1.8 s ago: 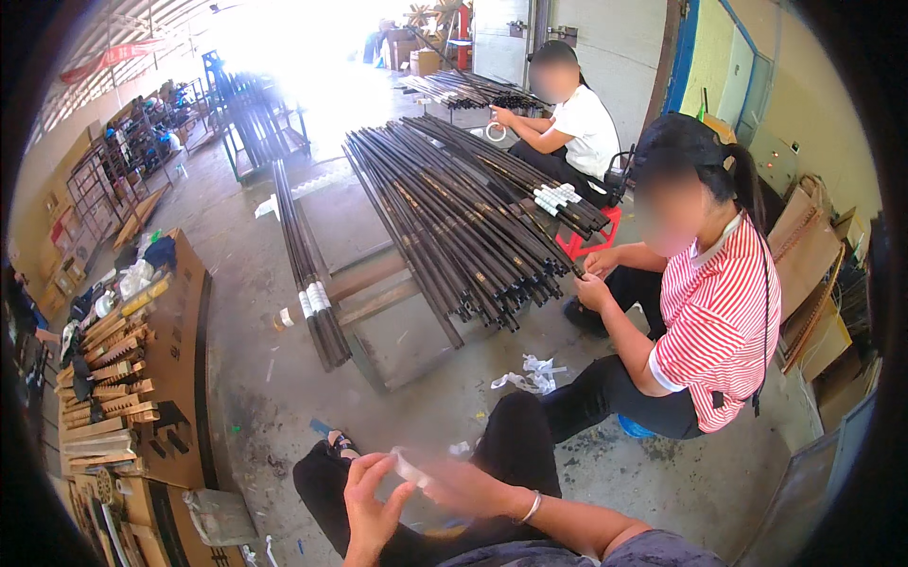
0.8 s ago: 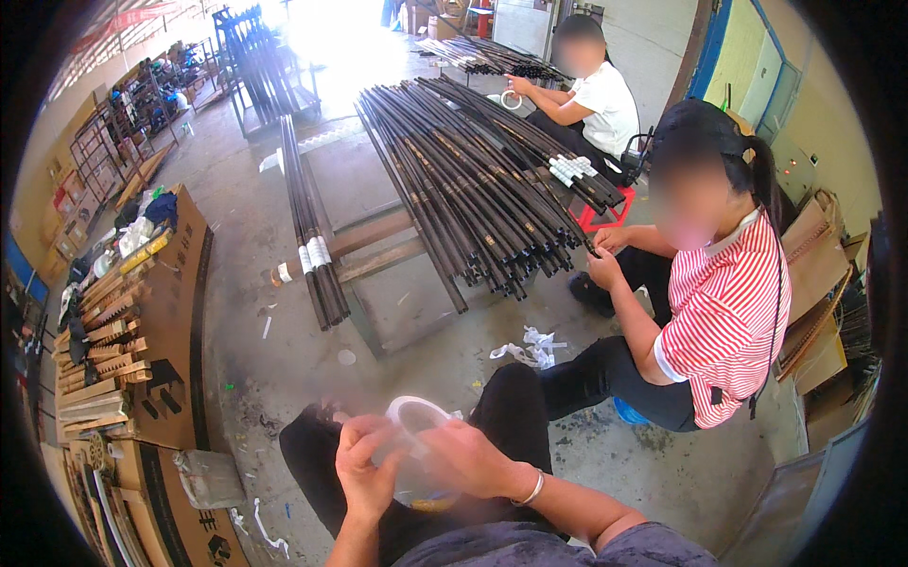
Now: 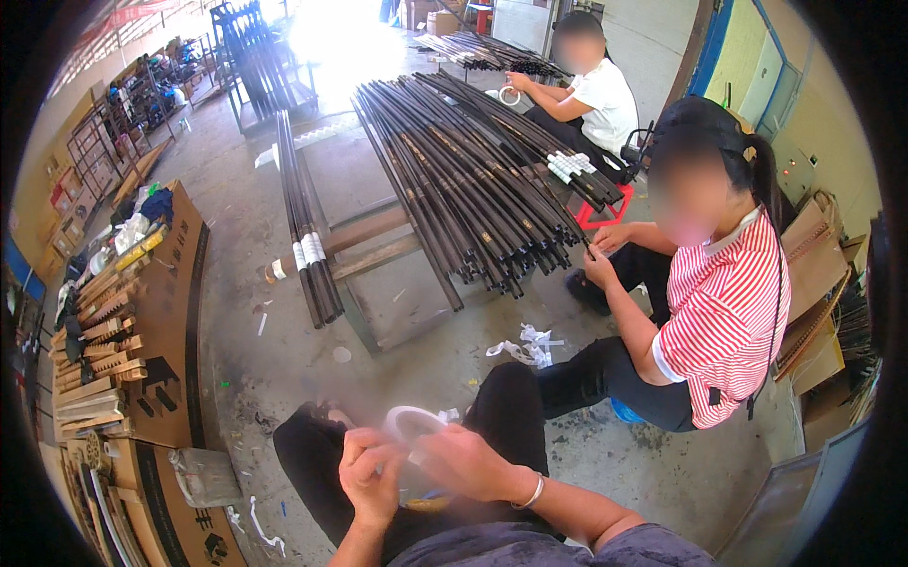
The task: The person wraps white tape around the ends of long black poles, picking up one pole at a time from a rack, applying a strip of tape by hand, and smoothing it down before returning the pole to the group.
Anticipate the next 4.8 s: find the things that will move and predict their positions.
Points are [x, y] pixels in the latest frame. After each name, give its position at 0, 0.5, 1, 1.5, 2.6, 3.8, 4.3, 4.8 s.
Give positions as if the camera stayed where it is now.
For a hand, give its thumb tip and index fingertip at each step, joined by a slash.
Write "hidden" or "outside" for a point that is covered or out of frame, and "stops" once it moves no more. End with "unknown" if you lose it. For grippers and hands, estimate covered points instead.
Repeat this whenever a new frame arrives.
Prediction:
white tape roll: [416, 432] [416, 437] [420, 436] [424, 433] [437, 452] [495, 438] [489, 444] [473, 430]
long black pole with gold lettering: [402, 198] [402, 198] [402, 198] [402, 198] [402, 198] [383, 210] [401, 225] [345, 264]
left hand: [409, 451]/[400, 448] [405, 453]/[397, 453] [402, 453]/[395, 455] [405, 455]/[400, 456] [391, 456]/[387, 456] [417, 272]/[421, 279] [449, 283]/[451, 292] [419, 342]/[421, 344]
right hand: [423, 466]/[418, 448] [422, 468]/[417, 450] [423, 468]/[417, 448] [425, 467]/[420, 446] [435, 466]/[428, 455] [505, 448]/[498, 442] [501, 448]/[496, 444] [489, 435]/[487, 441]

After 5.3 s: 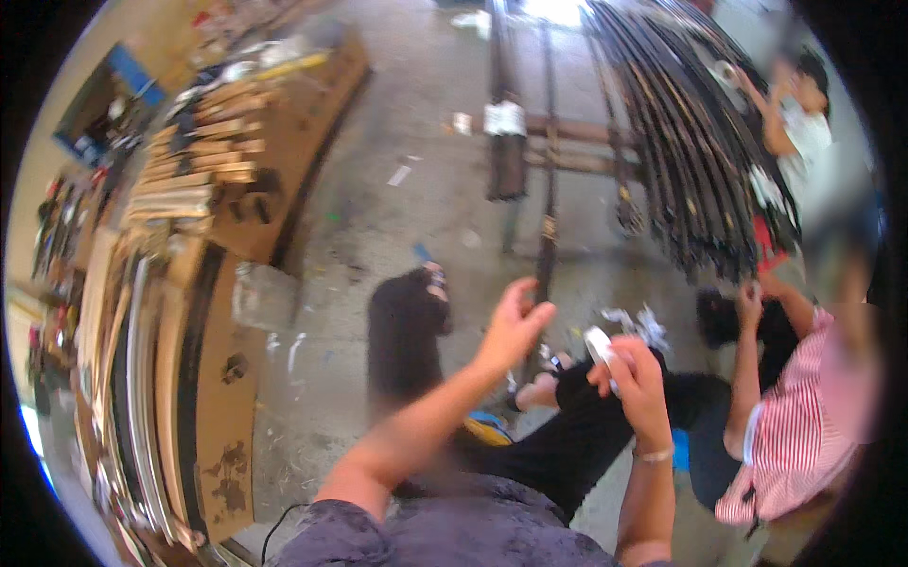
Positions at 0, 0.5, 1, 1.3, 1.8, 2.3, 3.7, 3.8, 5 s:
white tape roll: [600, 347] [578, 275] [552, 289] [549, 290] [551, 292] hidden [552, 293] stops
long black pole with gold lettering: [550, 198] [554, 168] [550, 170] [551, 171] [555, 167] [561, 163] stops
left hand: [549, 308]/[535, 284] [546, 290]/[532, 263] [535, 324]/[527, 281] [530, 326]/[533, 298] [532, 321]/[536, 281] stops
right hand: [612, 358]/[606, 349] [575, 267]/[572, 272] [546, 279]/[545, 289] stops

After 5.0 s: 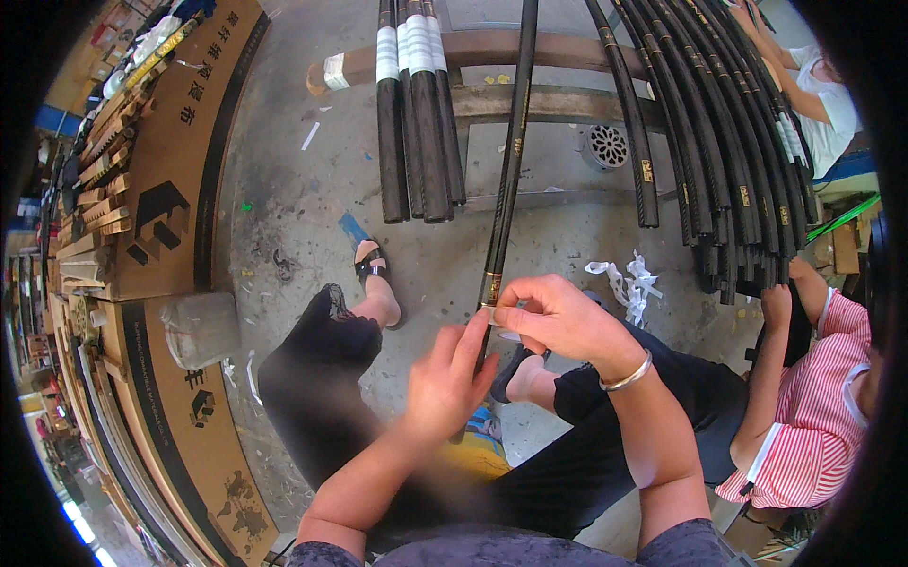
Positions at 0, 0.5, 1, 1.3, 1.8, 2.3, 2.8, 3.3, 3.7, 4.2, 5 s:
white tape roll: [514, 329] [514, 326] [514, 328] [511, 328] [514, 327] [512, 327] [499, 393] [508, 401] [510, 400] [508, 403] [504, 406]
long black pole with gold lettering: [516, 147] [525, 149] [528, 148] [527, 148] [526, 149] [532, 149] [519, 204] stops
left hand: [490, 360]/[481, 309] [489, 359]/[480, 310] [485, 357]/[477, 311] [485, 357]/[474, 311] [487, 358]/[467, 311] [491, 359]/[472, 323] [483, 416]/[469, 381] [491, 420]/[479, 398] [489, 422]/[494, 399] [492, 422]/[491, 396] [488, 419]/[484, 393]
right hand: [497, 316]/[505, 327] [498, 318]/[507, 326] [498, 322]/[503, 327] [497, 322]/[505, 331] [501, 324]/[504, 328] [501, 325]/[506, 330] [493, 395]/[501, 395] [497, 397]/[502, 404] [498, 393]/[501, 403] unknown

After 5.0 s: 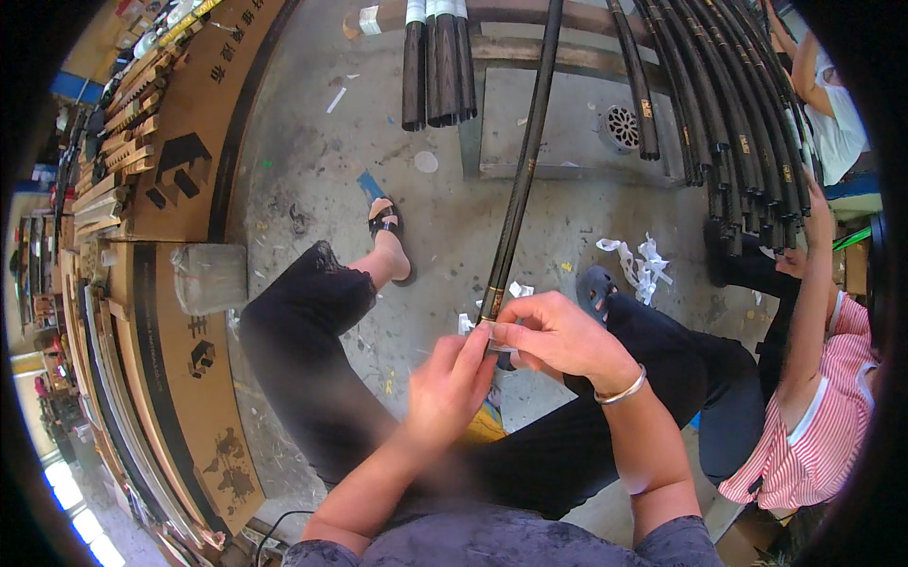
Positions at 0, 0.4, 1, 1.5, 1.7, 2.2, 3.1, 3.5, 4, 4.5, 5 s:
white tape roll: [505, 342] [502, 342] [503, 342] [504, 341] [501, 341] [502, 339] [499, 342] [521, 354] stops
right hand: [495, 332]/[503, 346] [493, 331]/[502, 346] [493, 330]/[505, 345] [494, 331]/[498, 344] [492, 331]/[498, 345] [492, 332]/[499, 342] [484, 335]/[492, 342] [513, 347]/[501, 336] [517, 347]/[513, 330] unknown

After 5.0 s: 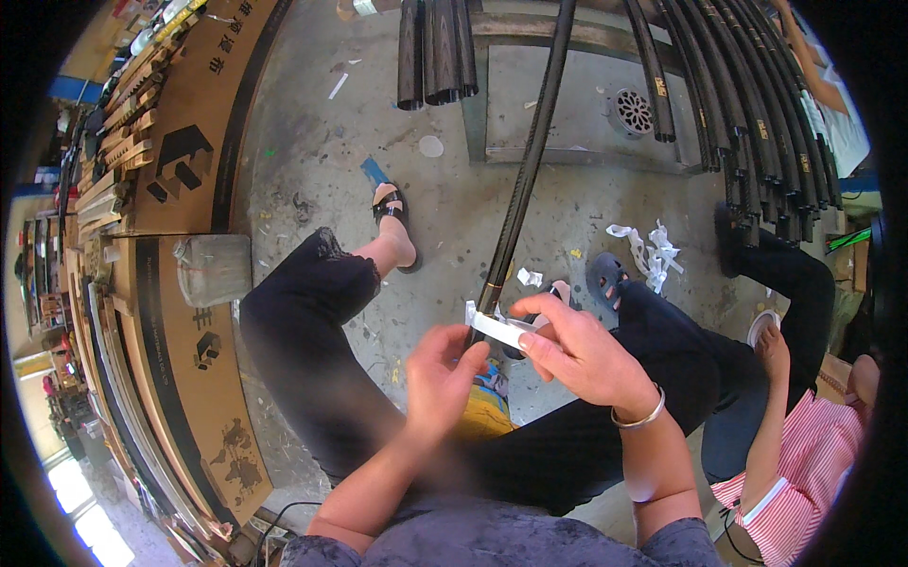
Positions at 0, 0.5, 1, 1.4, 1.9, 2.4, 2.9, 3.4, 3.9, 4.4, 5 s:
left hand: [481, 346]/[473, 336] [485, 346]/[471, 338] [480, 347]/[475, 337] [477, 347]/[477, 336] [476, 345]/[480, 340] [499, 354]/[486, 335] [499, 347]/[482, 335] [494, 346]/[484, 333] [492, 344]/[489, 337] stops

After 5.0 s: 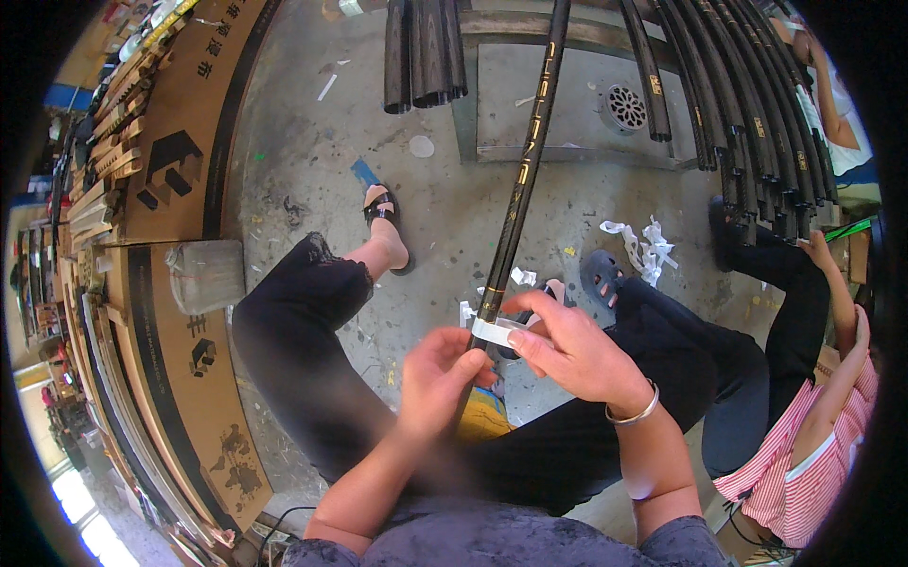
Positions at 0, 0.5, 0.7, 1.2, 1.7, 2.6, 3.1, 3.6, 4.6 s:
left hand: [481, 347]/[477, 340] [478, 350]/[480, 342] [483, 356]/[479, 342] [494, 358]/[483, 338] [489, 355]/[486, 342] [485, 357]/[481, 335] [480, 358]/[468, 337] [474, 357]/[470, 338] [493, 384]/[490, 361]
right hand: [517, 336]/[513, 313] [516, 337]/[512, 315] [517, 337]/[513, 315] [518, 337]/[514, 315] [511, 339]/[513, 316] [510, 341]/[511, 319] [499, 340]/[506, 326] [495, 333]/[494, 332] [492, 335]/[482, 326]

